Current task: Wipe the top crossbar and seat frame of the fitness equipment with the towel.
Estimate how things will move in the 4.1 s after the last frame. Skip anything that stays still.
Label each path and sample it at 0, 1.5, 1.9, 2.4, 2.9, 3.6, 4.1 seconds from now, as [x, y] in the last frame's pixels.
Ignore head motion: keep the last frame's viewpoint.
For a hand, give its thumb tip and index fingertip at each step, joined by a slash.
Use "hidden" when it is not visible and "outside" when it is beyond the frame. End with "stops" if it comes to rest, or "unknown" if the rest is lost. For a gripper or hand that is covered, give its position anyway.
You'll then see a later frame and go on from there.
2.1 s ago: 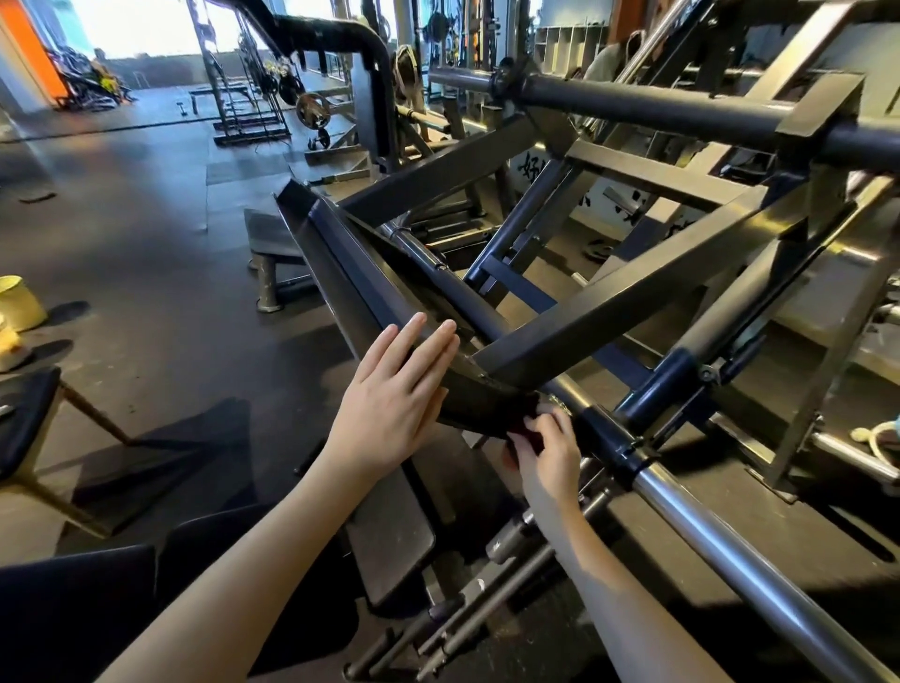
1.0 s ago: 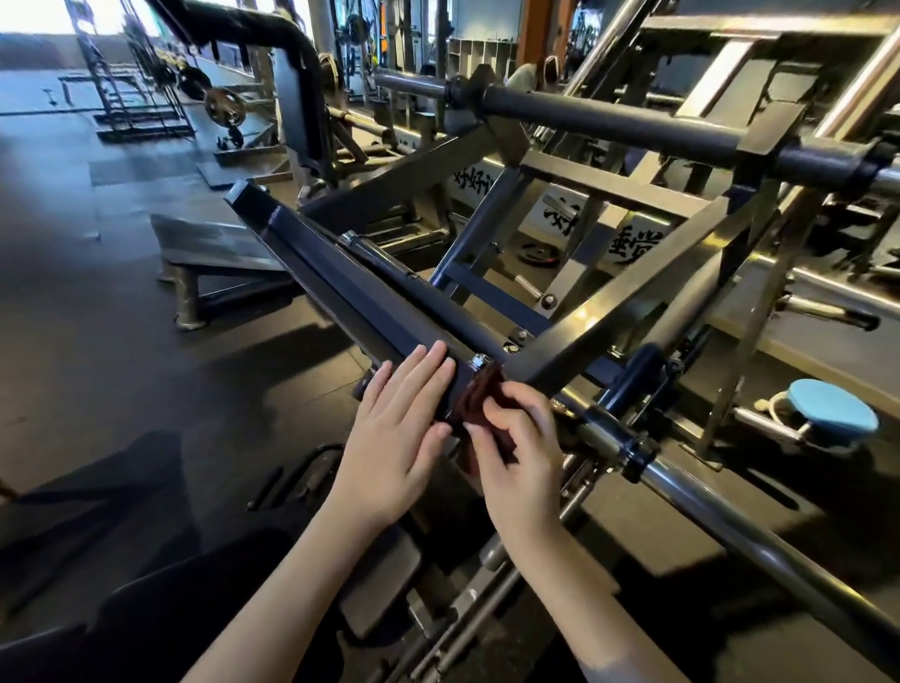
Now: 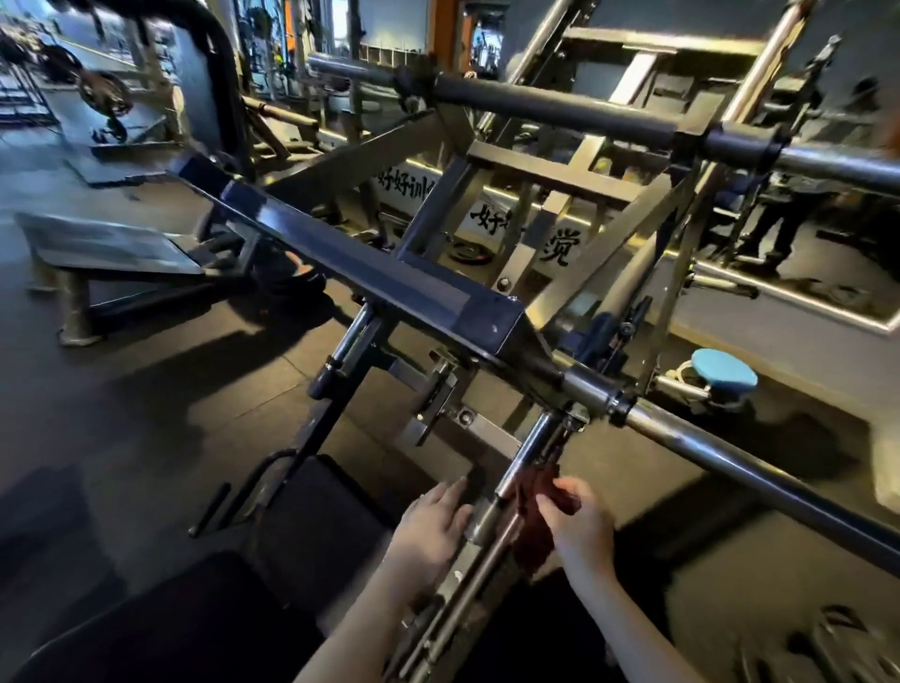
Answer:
dark red towel: [537, 513] [525, 442] [523, 437] [516, 447] [509, 464] [517, 447] [496, 481]
left hand: [467, 502]/[463, 473] [489, 523]/[497, 501] [485, 525]/[506, 498] [491, 516]/[503, 483] [497, 514]/[505, 494] [498, 507]/[505, 487] [488, 522]/[492, 502]
right hand: [537, 496]/[546, 486] [525, 448]/[529, 433] [522, 440]/[525, 425] [518, 453]/[520, 437] [510, 472]/[511, 454] [520, 454]/[520, 439] [499, 486]/[497, 472]

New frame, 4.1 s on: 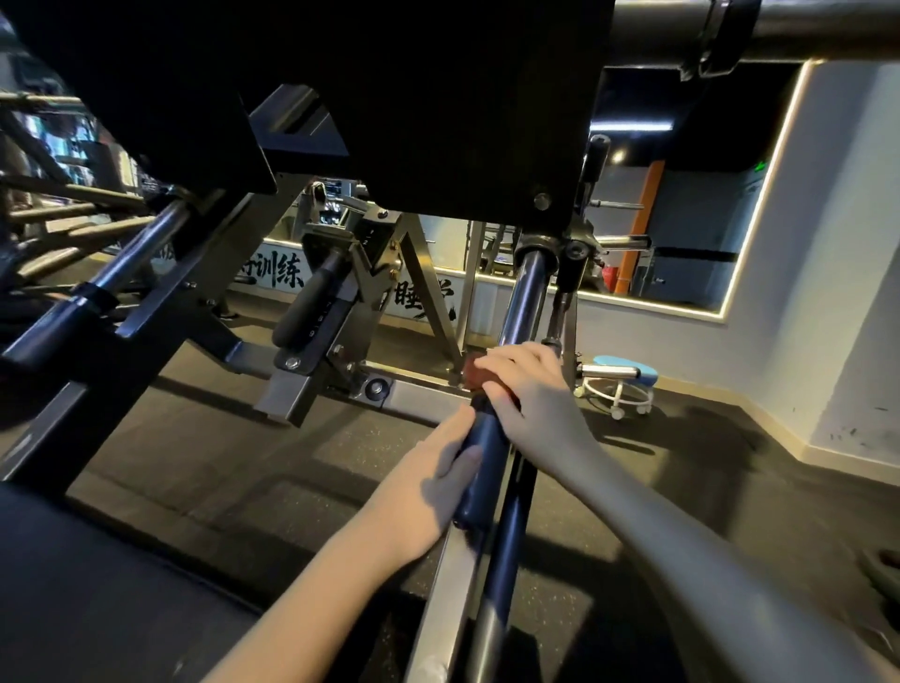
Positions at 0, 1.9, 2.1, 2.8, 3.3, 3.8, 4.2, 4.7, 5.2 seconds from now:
dark red towel: [478, 375] [463, 449] [464, 497] [441, 522] [445, 490] [429, 521] [425, 630] [407, 657] outside
left hand: [494, 441]/[483, 414] [448, 489]/[478, 504] [436, 506]/[473, 518] [294, 637]/[292, 592] [289, 634]/[295, 576] [288, 635]/[292, 576] [289, 636]/[297, 571] [296, 640]/[309, 560] [298, 636]/[305, 561]
right hand: [490, 376]/[475, 358] [473, 477]/[462, 447] [465, 535]/[451, 502] [434, 591]/[427, 559] [457, 468]/[457, 442] [438, 538]/[427, 506] [422, 657]/[419, 574] [419, 676]/[402, 611] outside/[390, 680]

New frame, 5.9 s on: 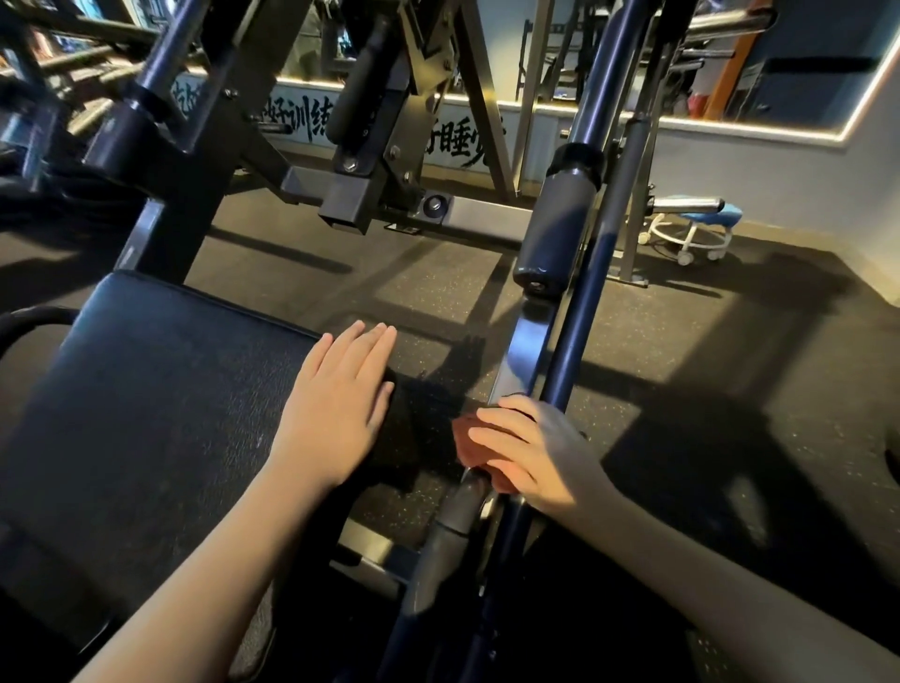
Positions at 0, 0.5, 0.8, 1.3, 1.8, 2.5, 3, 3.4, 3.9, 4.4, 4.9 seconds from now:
dark red towel: [478, 449] [478, 405] [487, 432] [515, 382] [484, 414] [481, 429] [483, 426] [493, 427] [504, 384] [494, 446] [453, 515]
left hand: [385, 382]/[381, 337] [387, 380]/[382, 335] [389, 378]/[385, 328] [390, 378]/[386, 324] [390, 381]/[386, 326] [387, 387]/[383, 331] [378, 405]/[376, 337] [373, 414]/[371, 341] stops
right hand: [490, 457]/[473, 425] [503, 423]/[484, 389] [503, 448]/[486, 425] [527, 378]/[516, 352] [503, 430]/[487, 400] [498, 444]/[482, 412] [497, 439]/[482, 407] [507, 443]/[492, 411] [517, 389]/[506, 358] [499, 433]/[491, 400] [450, 491]/[432, 476]

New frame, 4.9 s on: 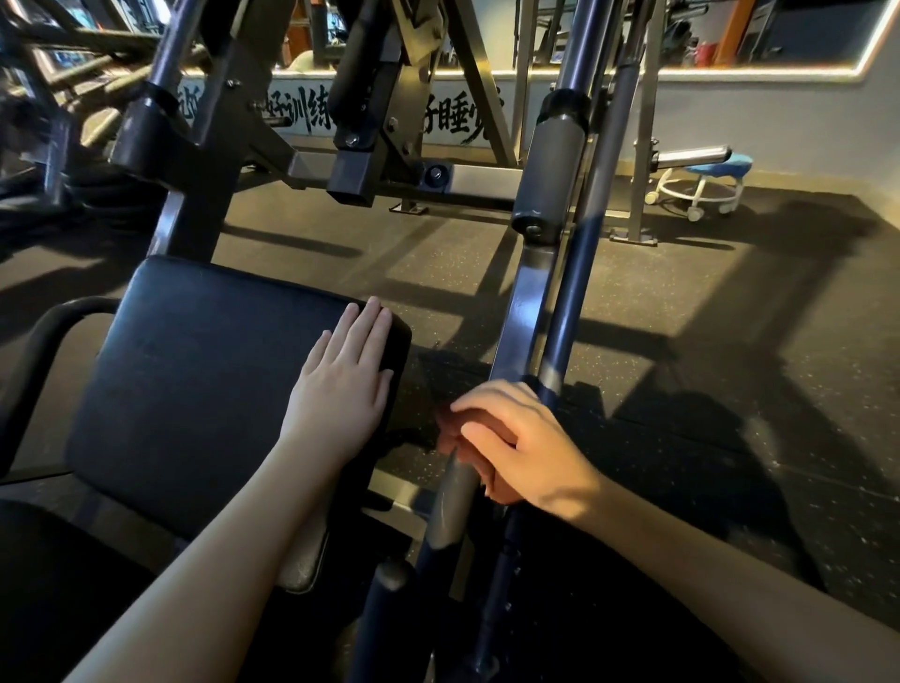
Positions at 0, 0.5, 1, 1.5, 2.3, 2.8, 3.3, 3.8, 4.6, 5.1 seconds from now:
dark red towel: [471, 439] [479, 432] [474, 443] [525, 326] [512, 309] [488, 354] [409, 323] [393, 312] hidden hidden
left hand: [390, 364]/[383, 300] [388, 366]/[381, 299] [382, 372]/[377, 306] [397, 375]/[381, 305] [393, 347]/[382, 284] [391, 341]/[387, 291] [342, 363]/[351, 320] [280, 292]/[294, 295] unknown
right hand: [466, 418]/[450, 409] [472, 412]/[457, 399] [465, 433]/[453, 411] [524, 340]/[526, 306] [523, 322]/[521, 286] [500, 360]/[494, 331] [404, 313]/[403, 291] [389, 305]/[384, 270] unknown

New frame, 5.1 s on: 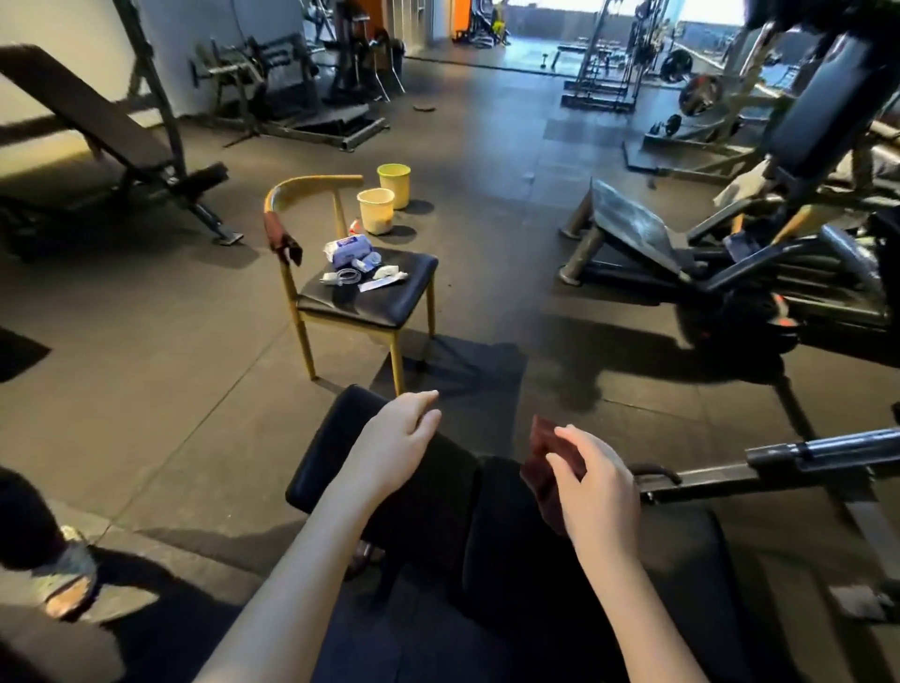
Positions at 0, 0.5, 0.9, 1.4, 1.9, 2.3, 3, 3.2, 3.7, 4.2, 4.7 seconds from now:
dark red towel: [548, 469] [384, 371] [391, 320] [440, 258] [520, 257] [635, 311] [766, 431] [817, 443] [858, 447] [858, 448] [825, 441]
left hand: [438, 410]/[436, 383] [309, 308]/[326, 303] [344, 268]/[362, 268] [427, 218]/[444, 223] [519, 231]/[537, 238] [636, 282]/[648, 293] [776, 413]/[790, 422] [826, 426]/[842, 432] [844, 423]/[857, 437] stops
right hand: [552, 461]/[557, 435] [392, 364]/[405, 348] [399, 313]/[416, 306] [445, 250]/[462, 248] [523, 251]/[541, 254] [641, 306]/[659, 312] [780, 429]/[796, 434] [830, 437]/[847, 446] [861, 447]/[877, 446] [864, 447]/[879, 446] [824, 445]/[842, 434]

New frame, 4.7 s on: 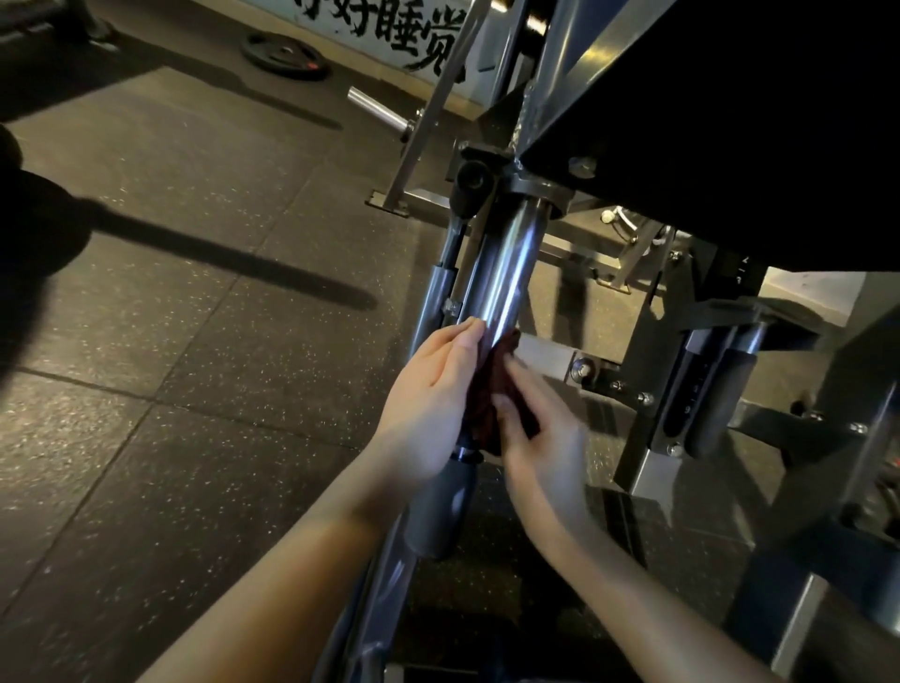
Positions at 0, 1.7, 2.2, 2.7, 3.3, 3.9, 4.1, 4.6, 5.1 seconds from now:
dark red towel: [494, 391] [484, 399] [486, 423] [457, 500] [439, 536] [452, 476] [436, 543] [451, 516] [446, 569]
left hand: [467, 328]/[489, 314] [477, 351]/[494, 343] unknown
right hand: [495, 398]/[496, 349] [486, 409]/[487, 371] [498, 427]/[506, 382] [460, 517]/[470, 464] [454, 538]/[456, 501] [469, 473]/[476, 434] [446, 557]/[449, 520] [461, 525]/[471, 477] [443, 577]/[455, 525]

